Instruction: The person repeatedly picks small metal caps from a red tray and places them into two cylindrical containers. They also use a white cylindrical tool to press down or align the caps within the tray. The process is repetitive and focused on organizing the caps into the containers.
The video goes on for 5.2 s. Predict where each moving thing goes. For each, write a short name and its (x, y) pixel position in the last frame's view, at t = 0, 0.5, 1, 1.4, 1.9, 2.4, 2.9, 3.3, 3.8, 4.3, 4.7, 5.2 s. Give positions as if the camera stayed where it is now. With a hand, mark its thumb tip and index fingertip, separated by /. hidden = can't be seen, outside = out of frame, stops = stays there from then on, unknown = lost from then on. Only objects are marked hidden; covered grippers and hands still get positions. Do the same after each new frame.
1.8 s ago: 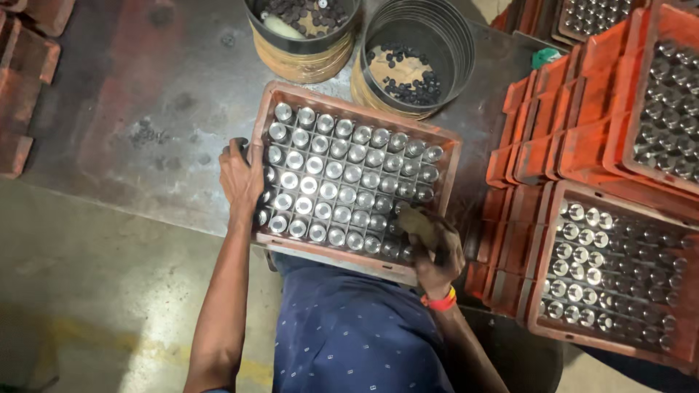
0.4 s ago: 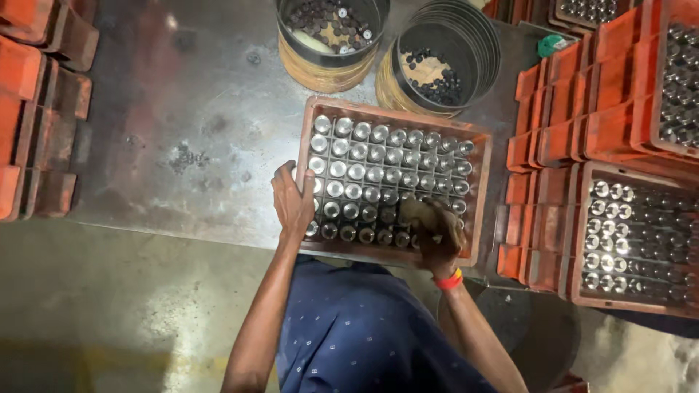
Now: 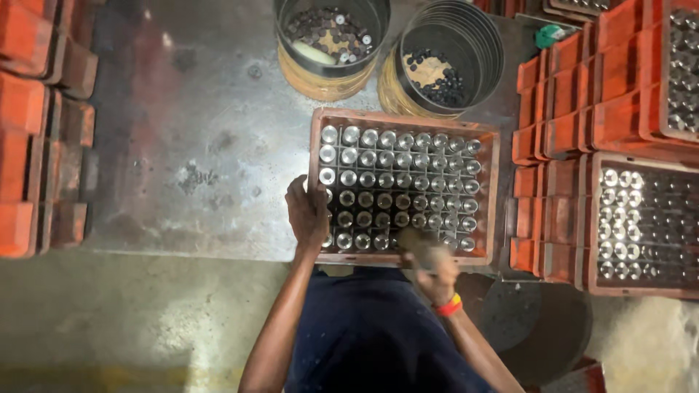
off-white cylindrical pressing tool: (421, 247) (436, 192) (410, 175) (432, 156) (433, 144) (429, 136) (388, 118) (386, 148) (380, 176) (393, 186) (404, 194) (398, 217)
left hand: (321, 187)/(305, 176) (313, 184)/(296, 173) (303, 179)/(281, 170) (307, 178)/(282, 169) (310, 179)/(286, 169) (313, 178)/(288, 168) (320, 181)/(294, 167) (324, 177)/(297, 165) stops
right hand: (418, 248)/(431, 234) (429, 205)/(441, 187) (399, 184)/(408, 168) (423, 164)/(437, 148) (425, 147)/(434, 129) (428, 132)/(438, 111) (380, 126)/(387, 102) (382, 153)/(387, 130) (385, 175)/(382, 167) (390, 189)/(398, 171) (398, 198)/(406, 177) (398, 220)/(407, 204)

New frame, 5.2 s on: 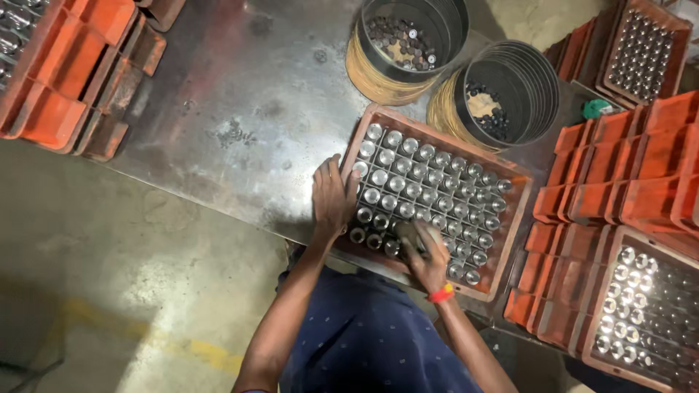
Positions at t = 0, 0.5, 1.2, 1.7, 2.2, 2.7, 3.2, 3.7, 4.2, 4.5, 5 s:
off-white cylindrical pressing tool: (414, 235) (404, 229) (416, 249) (383, 217) (376, 216) (372, 198) (389, 200) (401, 175) (414, 142) stops
left hand: (357, 172)/(338, 156) (354, 172)/(337, 157) (350, 169)/(338, 157) (335, 191)/(325, 180) (334, 191)/(326, 180) (336, 193)/(325, 180) (331, 192)/(322, 181) (333, 195)/(323, 183) (332, 194)/(324, 184) stops
right hand: (413, 238)/(427, 225) (397, 238)/(411, 226) (406, 257)/(416, 239) (380, 223)/(389, 208) (369, 225)/(377, 210) (365, 205)/(374, 194) (386, 202)/(397, 182) (398, 175)/(414, 155) (402, 147)/(423, 126) (408, 144)/(430, 124) (406, 139)/(422, 116)

